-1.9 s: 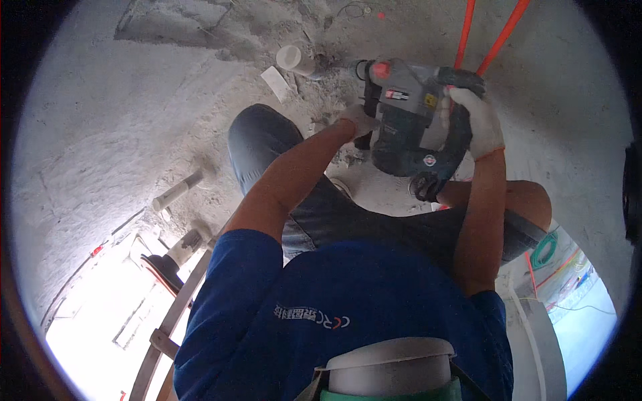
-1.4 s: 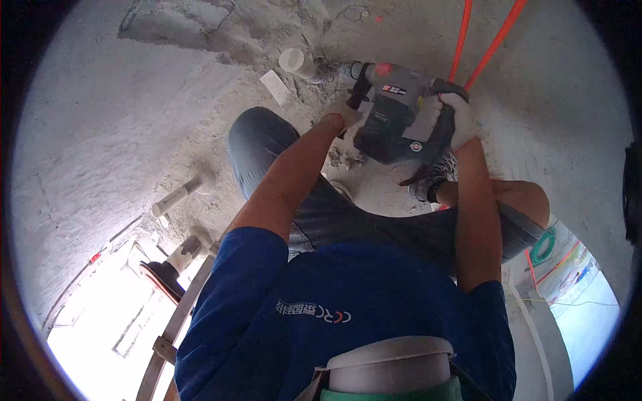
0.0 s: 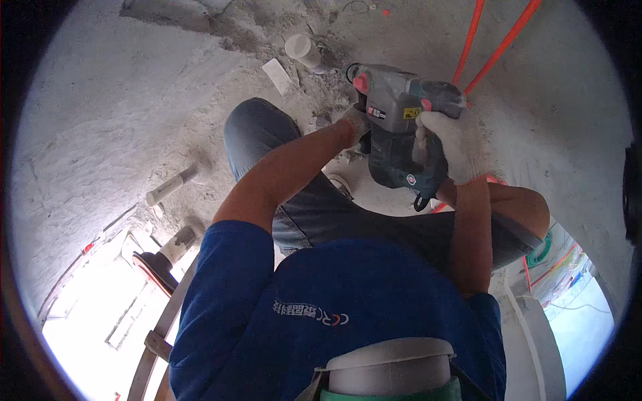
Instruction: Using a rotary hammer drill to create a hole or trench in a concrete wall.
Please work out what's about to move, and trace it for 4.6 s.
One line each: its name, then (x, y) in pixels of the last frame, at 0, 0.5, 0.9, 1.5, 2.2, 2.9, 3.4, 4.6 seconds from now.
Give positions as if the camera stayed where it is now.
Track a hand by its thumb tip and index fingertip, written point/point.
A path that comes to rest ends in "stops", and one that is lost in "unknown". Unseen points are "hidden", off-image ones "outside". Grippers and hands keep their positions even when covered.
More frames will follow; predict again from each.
gray and teal rotary hammer drill: (401, 122) (383, 122) (377, 126) (402, 129) (383, 135) (371, 133) (379, 135) (401, 129)
left hand: (379, 114)/(382, 115) (375, 114)/(376, 114) (364, 113)/(364, 112) (379, 114)/(386, 114) (370, 111)/(382, 110) (362, 110)/(374, 110) (366, 109)/(374, 110) (376, 105)/(390, 100)
right hand: (426, 116)/(425, 114) (394, 131)/(394, 126) (393, 140)/(391, 135) (421, 146)/(420, 139) (387, 169)/(396, 146) (376, 174)/(384, 154) (387, 174)/(393, 154) (411, 156)/(413, 143)

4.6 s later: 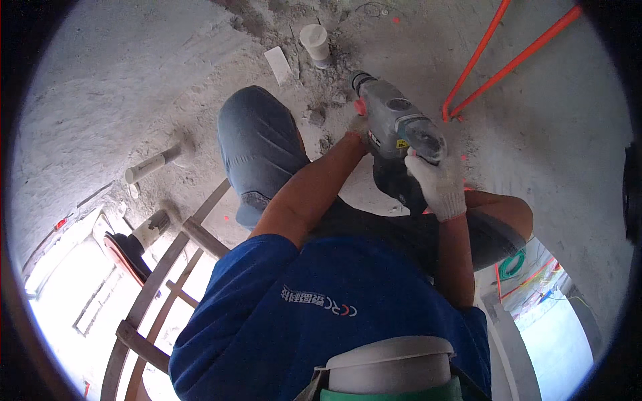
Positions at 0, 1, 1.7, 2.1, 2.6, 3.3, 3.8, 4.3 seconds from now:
gray and teal rotary hammer drill: (398, 132) (373, 134) (389, 138) (398, 133) (398, 128) (376, 142) (379, 145) (394, 155)
left hand: (374, 106)/(388, 104) (358, 109)/(362, 108) (359, 111)/(347, 107) (371, 108)/(363, 110) (368, 110)/(380, 108) (351, 112)/(365, 114) (355, 113)/(360, 118) (369, 128)/(356, 126)
right hand: (411, 158)/(413, 146) (379, 167)/(385, 153) (424, 152)/(417, 148) (437, 142)/(431, 140) (407, 137)/(409, 130) (382, 174)/(387, 161) (387, 181)/(391, 168) (429, 167)/(426, 163)

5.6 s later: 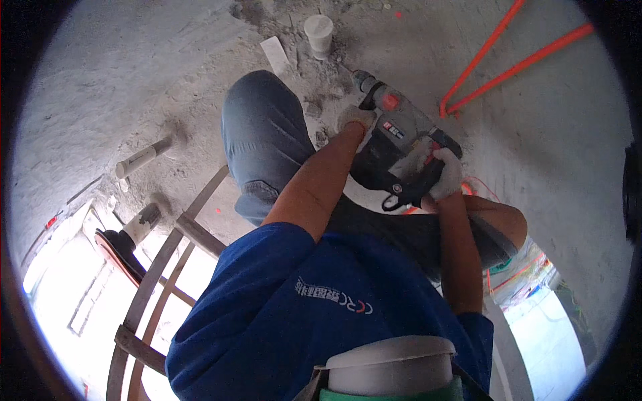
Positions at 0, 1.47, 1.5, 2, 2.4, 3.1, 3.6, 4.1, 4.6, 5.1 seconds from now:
gray and teal rotary hammer drill: (394, 138) (328, 60) (325, 57) (295, 47) (305, 68) (307, 51) (318, 59) (307, 50) (300, 50) (352, 68)
left hand: (374, 109)/(364, 112) (337, 64)/(342, 51) (339, 63)/(344, 52) (334, 54)/(340, 47) (331, 64)/(340, 57) (339, 60)/(343, 52) (351, 70)/(355, 63) (341, 66)/(344, 59) (340, 67)/(342, 57) (360, 80)/(362, 75)
right hand: (436, 148)/(432, 144) (231, 68)/(254, 63) (225, 63)/(248, 59) (202, 56)/(216, 52) (217, 75)/(231, 71) (214, 48)/(229, 49) (234, 57)/(256, 55) (210, 36)/(226, 41) (213, 45)/(228, 47) (278, 41)/(300, 42)

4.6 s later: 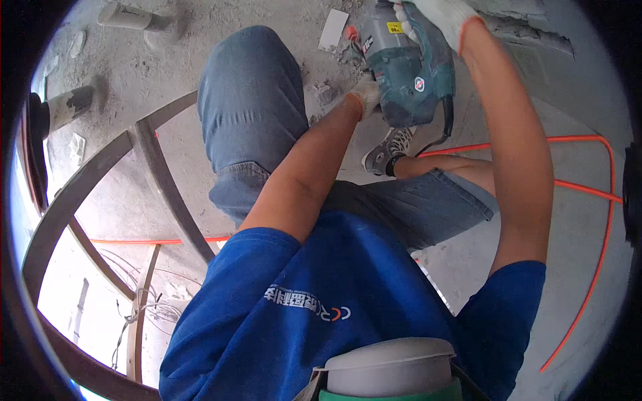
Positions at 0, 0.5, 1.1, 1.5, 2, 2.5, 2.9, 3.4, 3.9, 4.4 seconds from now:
gray and teal rotary hammer drill: (403, 58) (432, 107) (411, 71) (416, 99) (413, 76) (412, 89) (420, 85) (410, 66) (411, 97) (402, 67)
left hand: (394, 86)/(400, 80) (403, 109)/(401, 104) (383, 82)/(388, 84) (383, 99)/(387, 99) (390, 86)/(389, 83) (386, 93)/(389, 90) (391, 88)/(390, 82) (375, 68)/(389, 71) (376, 85)/(387, 88) (387, 72)/(389, 70)
right hand: outside/(397, 10) (471, 77)/(460, 81) (423, 11)/(424, 27) (441, 58)/(438, 72) (435, 26)/(433, 43) (442, 44)/(438, 61) (456, 40)/(449, 55) (431, 7)/(429, 26) (441, 53)/(435, 68) (429, 5)/(425, 21)

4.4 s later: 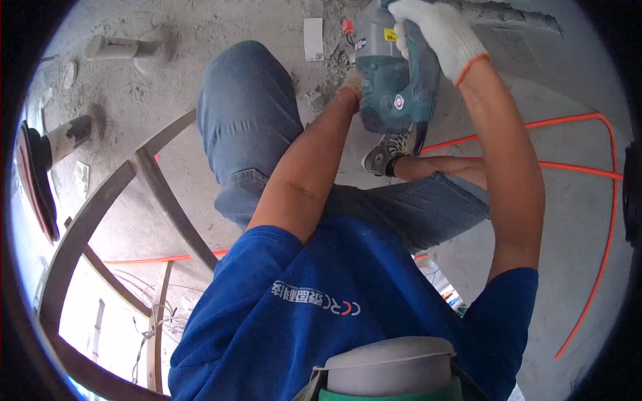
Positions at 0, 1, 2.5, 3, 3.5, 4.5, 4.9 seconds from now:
gray and teal rotary hammer drill: (389, 66) (407, 82) (390, 52) (403, 67) (396, 63) (402, 64) (393, 58)
left hand: (377, 72)/(379, 69) (378, 87)/(376, 87) (366, 57)/(379, 60) (373, 72)/(373, 75) (372, 66)/(373, 66) (383, 67)/(379, 68) (373, 57)/(373, 59)
right hand: (403, 3)/(402, 19) (430, 37)/(425, 51) outside (414, 2)/(411, 17) (408, 6)/(407, 21) (409, 3)/(410, 19) outside/(401, 10)

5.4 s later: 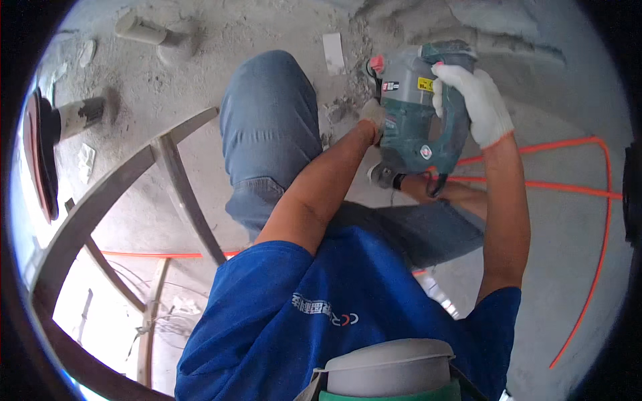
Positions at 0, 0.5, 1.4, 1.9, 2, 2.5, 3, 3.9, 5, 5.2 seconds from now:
gray and teal rotary hammer drill: (416, 106) (397, 161) (406, 180) (405, 180) (405, 178) (387, 171) (377, 177) (379, 166) (376, 161) (389, 166)
left hand: (397, 102)/(394, 100) (378, 128)/(384, 135) (386, 147)/(389, 153) (383, 145)/(388, 153) (386, 145)/(389, 151) (372, 140)/(372, 142) (368, 143)/(352, 134) (375, 133)/(355, 121) (370, 125)/(351, 115) (379, 134)/(360, 125)
right hand: (446, 70)/(442, 81) (426, 187)/(422, 179) (439, 201)/(434, 200) (440, 200)/(437, 194) (441, 196)/(438, 190) (426, 191)/(420, 191) (414, 199)/(409, 192) (407, 187)/(403, 184) (411, 187)/(406, 181) (430, 189)/(425, 183)

